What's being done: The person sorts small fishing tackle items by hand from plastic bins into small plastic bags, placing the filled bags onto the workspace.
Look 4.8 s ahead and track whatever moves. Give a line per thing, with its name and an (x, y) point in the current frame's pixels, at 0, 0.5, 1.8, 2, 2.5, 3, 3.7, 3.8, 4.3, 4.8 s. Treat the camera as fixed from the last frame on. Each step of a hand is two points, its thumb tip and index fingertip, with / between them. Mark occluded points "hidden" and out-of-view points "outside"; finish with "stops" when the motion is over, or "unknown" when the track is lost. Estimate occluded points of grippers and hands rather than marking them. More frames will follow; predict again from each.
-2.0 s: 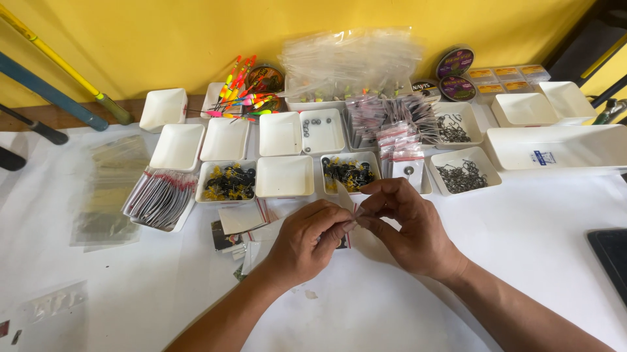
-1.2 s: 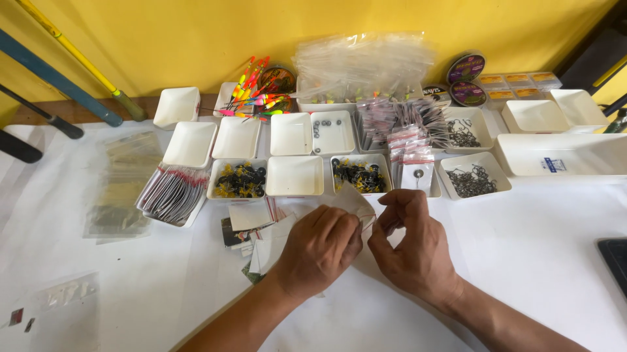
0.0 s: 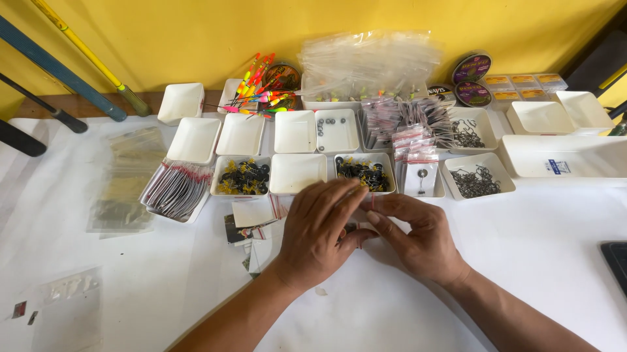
small zip bag with white card: (361, 207) (358, 209) (336, 196) (338, 195) (333, 191) (334, 192) (334, 194) (334, 194) (334, 194) (345, 202)
left hand: (375, 232)/(366, 188) (368, 220)/(362, 191) (352, 206)/(338, 171) (354, 205)/(338, 171) (349, 200)/(334, 167) (349, 201)/(334, 168) (351, 204)/(336, 169) (351, 204)/(336, 170) (351, 205)/(336, 170) (359, 214)/(351, 179)
right hand: (373, 213)/(364, 207) (372, 211)/(374, 211) (384, 176)/(381, 169) (386, 170)/(386, 163) (384, 160)/(378, 150) (388, 181)/(389, 174) (374, 189)/(380, 184) (380, 185)/(380, 182) (393, 179)/(391, 176) (399, 148)/(400, 150)

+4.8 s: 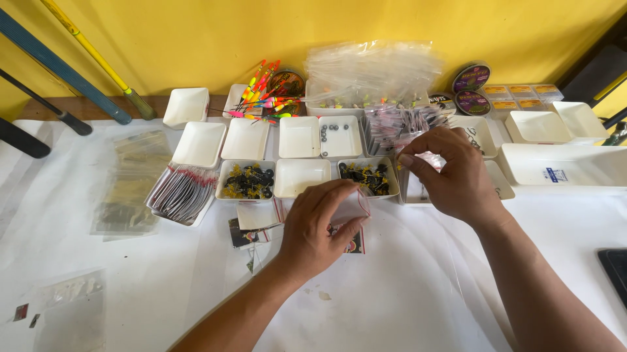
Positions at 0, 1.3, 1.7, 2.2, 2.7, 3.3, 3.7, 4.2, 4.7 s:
small zip bag with white card: (351, 206) (364, 218) (353, 206) (344, 201) (344, 201) (344, 202) (338, 199) stops
black ring tackle with yellow tip: (399, 159) (377, 196) (389, 161) (374, 178) (380, 177) (351, 189) (345, 196) stops
left hand: (364, 218)/(357, 184) (372, 231)/(378, 208) (365, 218)/(361, 185) (360, 210)/(346, 179) (360, 209)/(345, 180) (362, 210)/(347, 182) (358, 206)/(337, 176) (354, 208)/(339, 177) (352, 208)/(339, 177)
right hand: (404, 154)/(404, 156) (378, 202)/(367, 194) (391, 178)/(380, 156) (373, 186)/(372, 176) (376, 183)/(381, 166) (359, 193)/(360, 186) (367, 184)/(361, 176) (351, 202)/(354, 189) (351, 204)/(352, 198)

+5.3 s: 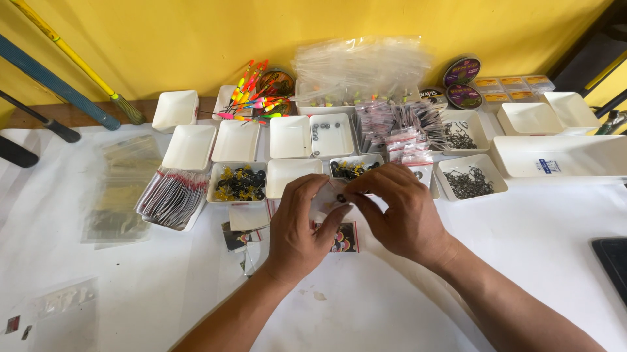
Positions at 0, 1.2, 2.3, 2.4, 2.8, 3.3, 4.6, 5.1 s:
small zip bag with white card: (330, 198) (347, 199) (335, 212) (335, 212) (349, 157) (302, 152) (301, 177) (301, 177)
black ring tackle with yellow tip: (341, 198) hidden hidden hidden hidden (309, 145) (306, 172) (306, 172)
left hand: (347, 205)/(328, 174) (336, 208)/(340, 201) (337, 219)/(329, 196) (335, 221)/(326, 199) (336, 234)/(327, 224) (342, 235)/(324, 240) (322, 225)/(317, 230) (316, 218)/(311, 226)
right hand: (351, 192)/(347, 191) (351, 203)/(350, 197) (367, 212)/(362, 210) (367, 210)/(363, 205) (368, 164)/(371, 153) (310, 144)/(313, 143) (333, 158)/(324, 144) (354, 253)/(353, 220)

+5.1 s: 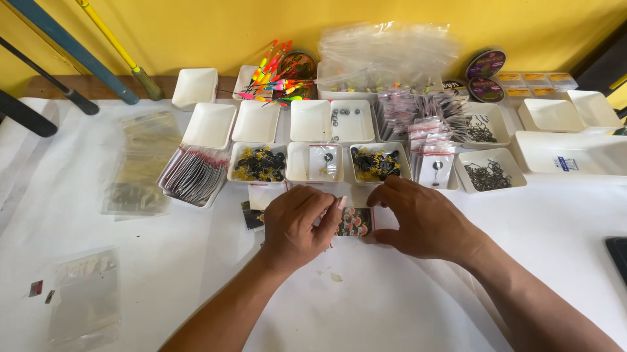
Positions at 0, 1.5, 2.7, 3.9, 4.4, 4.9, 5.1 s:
small zip bag with printed card: (355, 222) (369, 208) (369, 216) (369, 207) (361, 209) (344, 198) (342, 193)
left hand: (340, 202)/(334, 210) (388, 231)/(370, 214) (361, 217)/(354, 219) (377, 224)/(367, 186) (375, 223)/(365, 186) (352, 207)/(347, 180) (349, 203)/(341, 175)
right hand: (371, 240)/(371, 207) (383, 216)/(385, 188) (380, 213)/(377, 201) (376, 199)/(389, 202) (373, 199)/(374, 217) (402, 164)/(400, 172) (406, 160)/(408, 154)

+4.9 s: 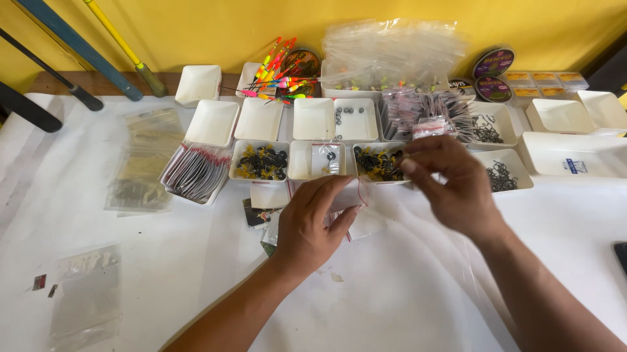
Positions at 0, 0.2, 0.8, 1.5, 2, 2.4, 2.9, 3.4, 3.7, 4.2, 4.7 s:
black ring tackle with yellow tip: hidden hidden hidden hidden (407, 138) (395, 154) (379, 167) (373, 169) (372, 170) (361, 176) (348, 189)
left hand: (355, 206)/(349, 178) (352, 202)/(344, 174) (351, 202)/(345, 175) (354, 203)/(346, 176) (355, 205)/(347, 177) (354, 201)/(343, 172) (356, 201)/(341, 173) (360, 202)/(345, 175) (359, 201)/(343, 176) (359, 201)/(342, 175) (356, 197)/(336, 172)
right hand: (406, 164)/(404, 172) (410, 160)/(412, 153) (407, 166)/(402, 158) (392, 162)/(391, 158) (408, 139)/(406, 123) (398, 160)/(402, 146) (385, 174)/(390, 162) (379, 173)/(384, 163) (378, 174)/(383, 165) (368, 181)/(374, 172) (360, 172)/(357, 173)

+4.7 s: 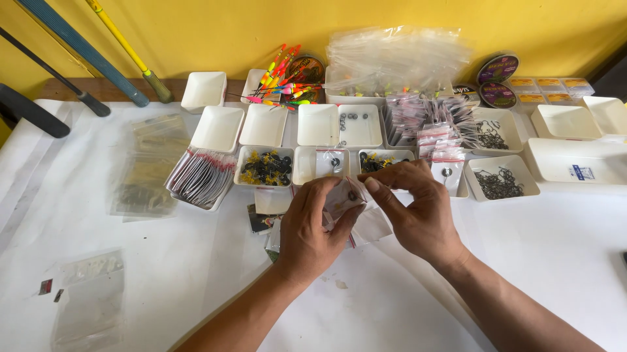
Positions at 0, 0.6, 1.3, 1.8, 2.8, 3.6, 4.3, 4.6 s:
small zip bag with printed card: (346, 198) (370, 162) (330, 164) (332, 149) (330, 161) stops
small clear zip bag with red seal: (372, 227) (372, 227) (372, 227) (372, 227) (372, 227) (372, 227) (360, 220) (358, 219)
black ring tackle with yellow tip: (353, 196) (381, 160) (333, 158) (336, 141) (331, 156) stops
left hand: (361, 204)/(341, 178) (334, 193)/(310, 165) (306, 197)/(305, 173) (307, 195)/(305, 174) (327, 201)/(332, 182) (347, 205)/(348, 186) (314, 192)/(327, 183) (303, 190)/(321, 185)
right hand: (365, 178)/(361, 180) (390, 160)/(404, 139) (333, 177)/(328, 138) (338, 161)/(331, 122) (364, 237)/(357, 205) (372, 244)/(369, 208) (376, 218)/(377, 205) (365, 235)/(367, 201)

